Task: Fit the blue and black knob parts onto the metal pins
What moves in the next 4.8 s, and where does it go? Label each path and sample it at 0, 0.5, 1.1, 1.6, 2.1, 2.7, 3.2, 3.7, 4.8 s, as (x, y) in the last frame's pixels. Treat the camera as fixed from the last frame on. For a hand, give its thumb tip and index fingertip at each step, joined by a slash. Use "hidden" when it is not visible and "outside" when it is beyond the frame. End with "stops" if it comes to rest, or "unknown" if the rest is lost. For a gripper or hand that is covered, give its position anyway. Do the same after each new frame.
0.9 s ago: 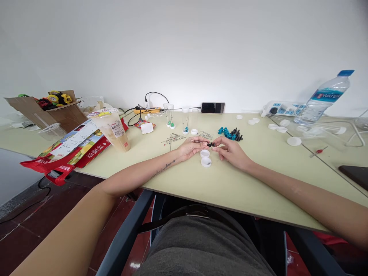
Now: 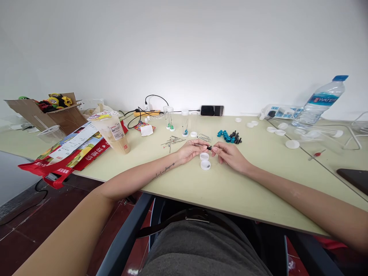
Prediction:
black knob on metal pin: (209, 148) (209, 148) (209, 147) (210, 147) (209, 140) (209, 137) (208, 138) stops
left hand: (206, 148)/(207, 145) (207, 148)/(208, 145) (207, 148)/(207, 145) (206, 147)/(207, 144) (208, 139)/(207, 140) (206, 134)/(207, 138) (206, 135)/(207, 139) (206, 135)/(207, 139) (206, 139)/(206, 140)
right hand: (214, 148)/(214, 155) (214, 149)/(215, 154) (213, 150)/(214, 153) (215, 147)/(214, 152) (224, 112)/(214, 109) (219, 112)/(211, 108) (213, 105)/(212, 103) (212, 113)/(212, 103) (213, 119)/(214, 109)

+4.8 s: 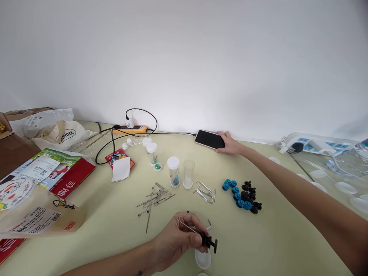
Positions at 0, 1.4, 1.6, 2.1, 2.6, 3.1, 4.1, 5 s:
right hand: (215, 150)/(216, 133) (219, 151)/(215, 133) (220, 145)/(219, 128) (221, 142)/(219, 128) (220, 145)/(218, 130) (220, 145)/(219, 129) (218, 153)/(219, 146) (212, 153)/(217, 145)

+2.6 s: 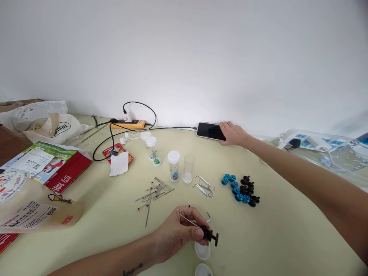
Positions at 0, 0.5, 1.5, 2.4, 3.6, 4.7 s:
smartphone with light-coloured edge: (212, 131) (212, 132) (210, 140) (209, 141) (215, 129) (217, 130)
right hand: (220, 140)/(218, 125) (220, 140)/(219, 124) (217, 148)/(219, 141) (212, 148)/(217, 141) (219, 135)/(220, 120) (228, 146)/(216, 142)

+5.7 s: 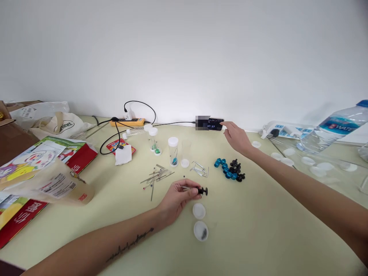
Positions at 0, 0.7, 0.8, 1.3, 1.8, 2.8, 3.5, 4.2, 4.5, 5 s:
black knob on metal pin: (201, 191) (200, 193) (197, 198) (198, 198) (197, 197) (196, 197) stops
left hand: (198, 191)/(198, 187) (194, 202)/(195, 192) (194, 203)/(195, 191) (195, 204)/(196, 192) (195, 204)/(196, 189) (195, 200)/(197, 196) stops
right hand: (227, 131)/(220, 124) (208, 190)/(201, 189) (207, 194)/(199, 193) (202, 201)/(196, 194) (201, 204)/(198, 195) (203, 197)/(199, 195) (209, 188)/(201, 192) (200, 194)/(200, 196) (201, 194)/(198, 191) (202, 192)/(200, 198)

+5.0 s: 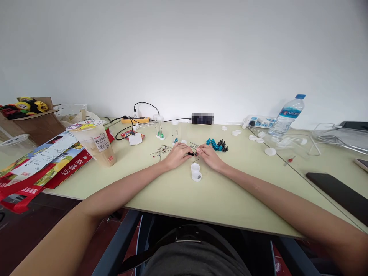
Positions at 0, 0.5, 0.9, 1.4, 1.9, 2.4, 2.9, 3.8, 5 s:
right hand: (197, 149)/(196, 157) (194, 153)/(194, 151) (195, 152)/(195, 155) (194, 156)/(194, 153) (195, 155)/(195, 154) (199, 147)/(194, 151) stops

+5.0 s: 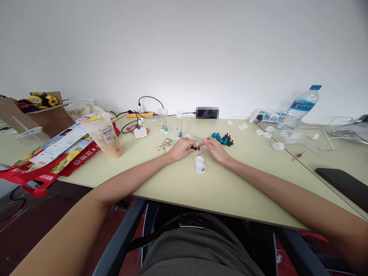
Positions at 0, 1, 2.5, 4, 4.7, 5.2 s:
right hand: (204, 138)/(198, 146) (204, 138)/(198, 146) (198, 150)/(199, 146) stops

